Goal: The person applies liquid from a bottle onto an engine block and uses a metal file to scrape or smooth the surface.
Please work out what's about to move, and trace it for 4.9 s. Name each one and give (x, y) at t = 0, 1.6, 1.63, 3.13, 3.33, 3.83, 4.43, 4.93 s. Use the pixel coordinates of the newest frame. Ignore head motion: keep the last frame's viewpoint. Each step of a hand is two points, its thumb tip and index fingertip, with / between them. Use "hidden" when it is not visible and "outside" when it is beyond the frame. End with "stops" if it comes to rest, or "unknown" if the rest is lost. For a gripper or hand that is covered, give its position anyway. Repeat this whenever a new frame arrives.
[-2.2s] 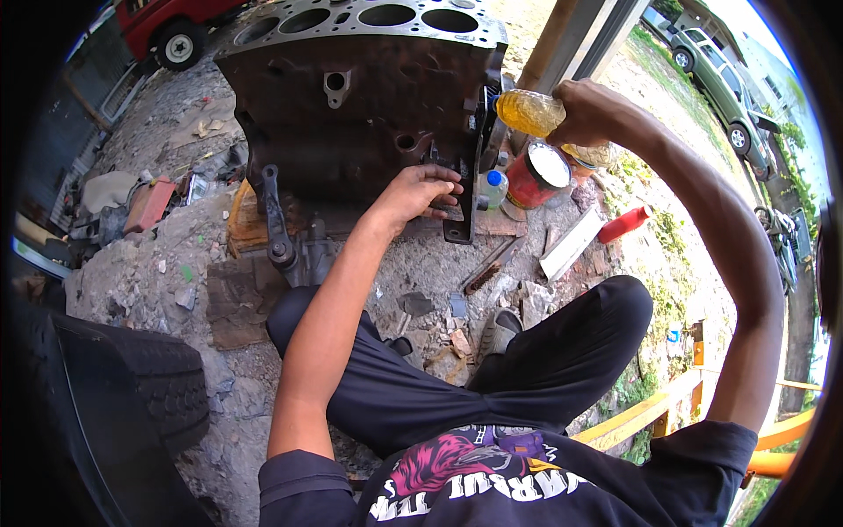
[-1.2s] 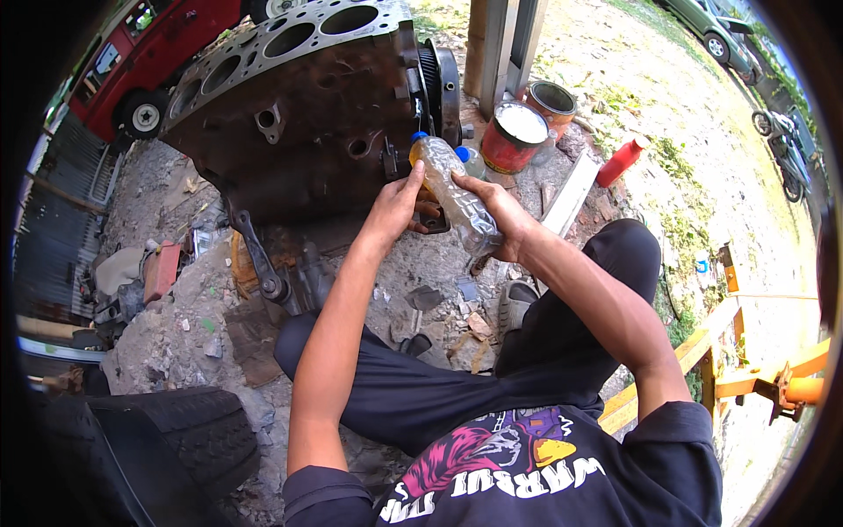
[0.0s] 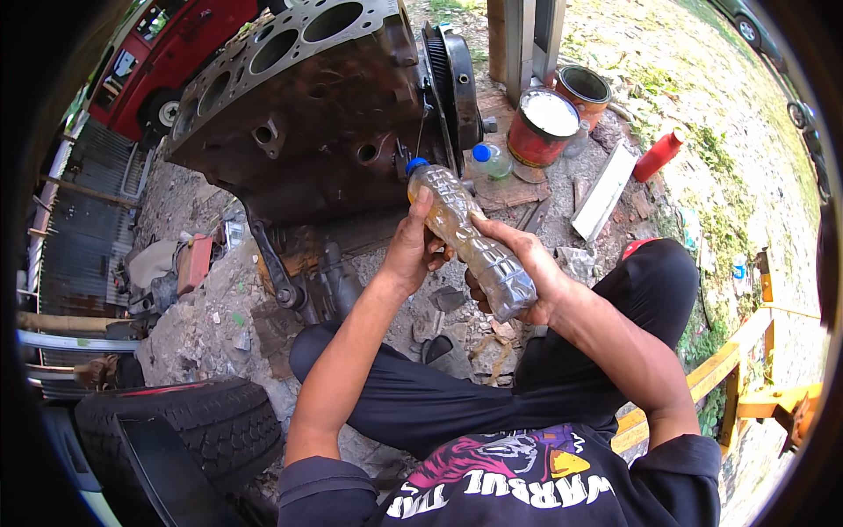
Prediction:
clear plastic bottle of yellow liquid with blue cap: (473, 240) (435, 280) (433, 279) (445, 285) (452, 286) (437, 296) (432, 307) (420, 306)
left hand: (419, 190)/(458, 218) (386, 230)/(427, 234) (383, 231)/(425, 233) (398, 242)/(438, 243) (415, 234)/(450, 246) (397, 248)/(435, 254) (399, 260)/(436, 270) (382, 259)/(421, 263)
right hand: (484, 211)/(465, 251) (433, 254)/(417, 276) (432, 255)/(416, 277) (443, 263)/(426, 284) (453, 262)/(432, 286) (438, 277)/(420, 299) (440, 294)/(421, 313) (423, 289)/(405, 310)

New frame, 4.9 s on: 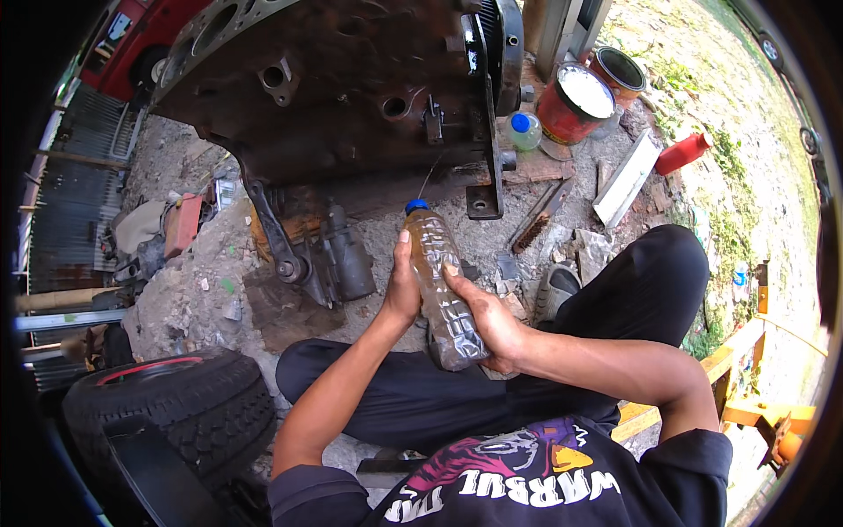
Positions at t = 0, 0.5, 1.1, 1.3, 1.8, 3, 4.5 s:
clear plastic bottle of yellow liquid with blue cap: (444, 286) (440, 283) (449, 266) (448, 261) (441, 256) (429, 222) (406, 239)
left hand: (402, 231)/(444, 237) (388, 231)/(433, 229) (384, 219)/(435, 210) (381, 216)/(435, 207) (384, 210)/(438, 222) (395, 181)/(431, 186) (373, 206)/(411, 207)
right hand: (452, 269)/(427, 291) (445, 263)/(422, 292) (454, 246)/(437, 278) (455, 243)/(439, 276) (446, 242)/(437, 276) (399, 231)/(447, 217) (393, 239)/(418, 237)

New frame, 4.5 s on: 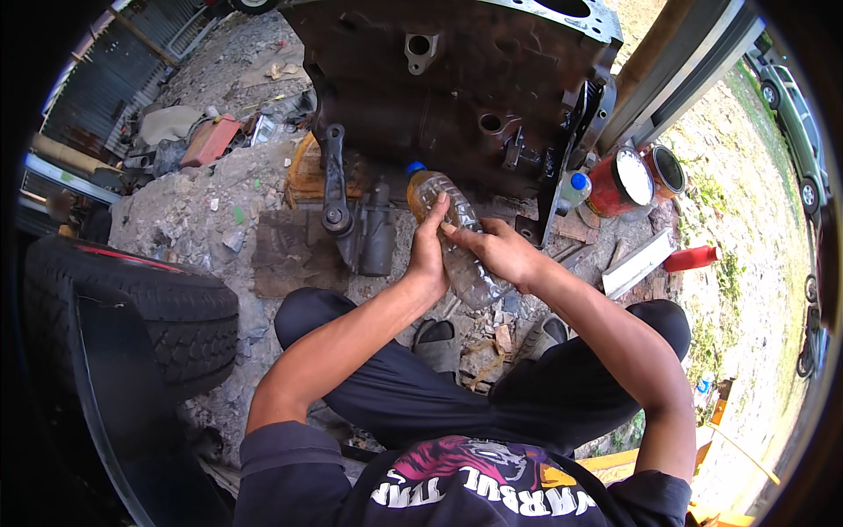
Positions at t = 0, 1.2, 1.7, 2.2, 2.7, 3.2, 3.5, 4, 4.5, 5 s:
clear plastic bottle of yellow liquid with blue cap: (456, 237) (473, 251) (486, 261) (472, 240) (447, 242) (419, 233) (433, 238) (451, 243) (503, 219) (613, 234)
left hand: (440, 197)/(467, 212) (473, 213)/(488, 229) (485, 222)/(498, 238) (470, 203)/(484, 216) (440, 202)/(459, 211) (412, 196)/(439, 205) (431, 202)/(454, 212) (446, 202)/(467, 212) (490, 197)/(494, 186) (549, 183)/(540, 174)
right hand: (452, 231)/(463, 241) (475, 247)/(477, 257) (488, 252)/(488, 266) (477, 238)/(481, 243) (452, 235)/(459, 241) (424, 227)/(440, 228) (444, 234)/(460, 235) (461, 235)/(473, 241) (512, 242)/(518, 218) (599, 223)/(614, 230)

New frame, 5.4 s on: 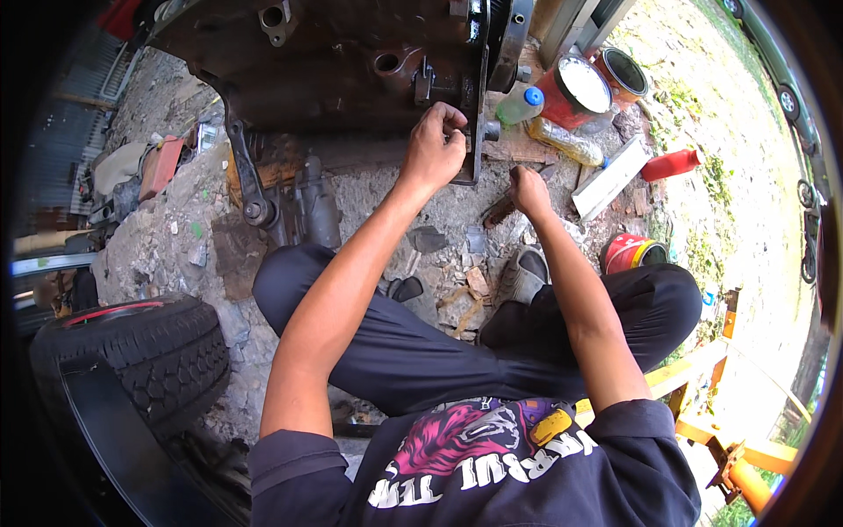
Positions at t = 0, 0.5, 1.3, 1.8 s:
wire brush with wooden handle: (501, 211) (509, 212) (301, 209) (234, 121)
left hand: (461, 129)/(459, 118) (457, 121)/(459, 111) (278, 110)/(278, 110) (282, 140)/(277, 137)
right hand: (516, 176)/(517, 173) (544, 186)/(540, 180) (411, 202)/(429, 200) (376, 120)/(387, 134)

